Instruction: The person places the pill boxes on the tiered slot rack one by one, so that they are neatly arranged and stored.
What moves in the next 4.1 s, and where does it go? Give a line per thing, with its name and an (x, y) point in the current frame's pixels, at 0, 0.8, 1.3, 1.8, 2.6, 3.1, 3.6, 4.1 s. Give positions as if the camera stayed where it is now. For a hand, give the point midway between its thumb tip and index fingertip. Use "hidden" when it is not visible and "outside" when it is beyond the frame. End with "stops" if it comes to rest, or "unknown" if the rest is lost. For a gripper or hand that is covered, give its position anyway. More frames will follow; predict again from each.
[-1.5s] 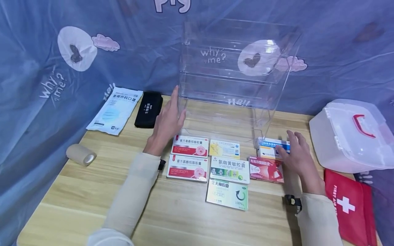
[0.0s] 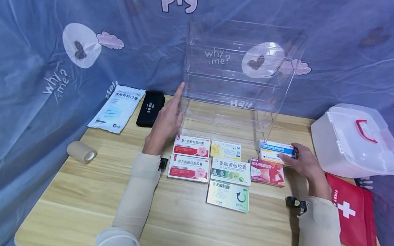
blue, white and orange pill box: (277, 152) (279, 153) (283, 152) (288, 149) (303, 136) (310, 104) (294, 62) (277, 25)
right hand: (293, 149) (296, 152) (305, 148) (313, 147) (332, 139) (345, 109) (330, 62) (310, 21)

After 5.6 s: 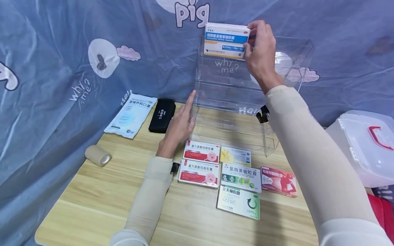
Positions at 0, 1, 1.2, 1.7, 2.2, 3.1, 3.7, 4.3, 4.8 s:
right hand: (254, 32) (253, 38) (254, 40) (254, 41) (275, 38) (300, 83) (303, 127) (283, 167) (262, 171)

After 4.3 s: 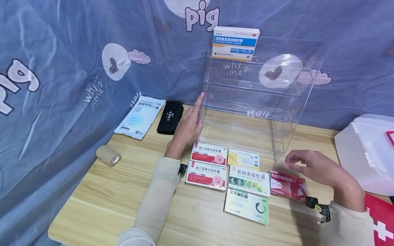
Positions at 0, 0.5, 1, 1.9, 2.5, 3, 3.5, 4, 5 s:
white pill box with green picture strip: (249, 181) (249, 181) (249, 181) (249, 181) (250, 179) (249, 176) (249, 172) (250, 165) (255, 150)
right hand: (292, 168) (270, 172) (270, 182) (268, 185) (268, 181) (268, 173) (269, 166) (271, 159) (277, 147)

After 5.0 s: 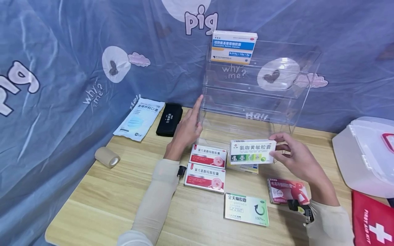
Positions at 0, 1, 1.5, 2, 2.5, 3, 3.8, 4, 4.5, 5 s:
white pill box with green picture strip: (253, 152) (284, 92) (308, 51) (311, 32) (301, 38) (290, 46) (279, 51) stops
right hand: (275, 149) (314, 96) (342, 55) (346, 29) (336, 22) (323, 33) (313, 40) stops

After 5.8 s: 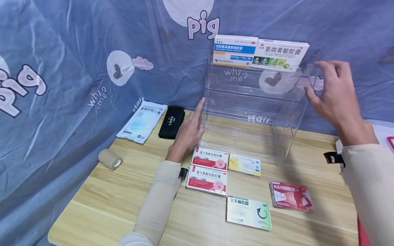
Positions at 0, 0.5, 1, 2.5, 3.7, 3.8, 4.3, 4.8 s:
red pill box: (291, 196) (291, 196) (291, 196) (290, 197) (291, 197) (291, 197) (284, 194) (278, 187)
right hand: (320, 72) (322, 106) (311, 138) (305, 197) (305, 196) (305, 196) (300, 194) (297, 183)

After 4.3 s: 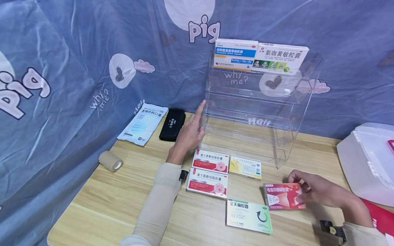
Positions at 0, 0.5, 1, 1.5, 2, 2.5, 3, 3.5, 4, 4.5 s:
red pill box: (285, 196) (279, 189) (279, 175) (280, 151) (274, 127) (280, 86) (268, 73) (251, 83) (232, 81) (227, 81)
right hand: (300, 196) (298, 185) (299, 174) (302, 153) (298, 127) (305, 87) (291, 71) (271, 77) (251, 77) (245, 79)

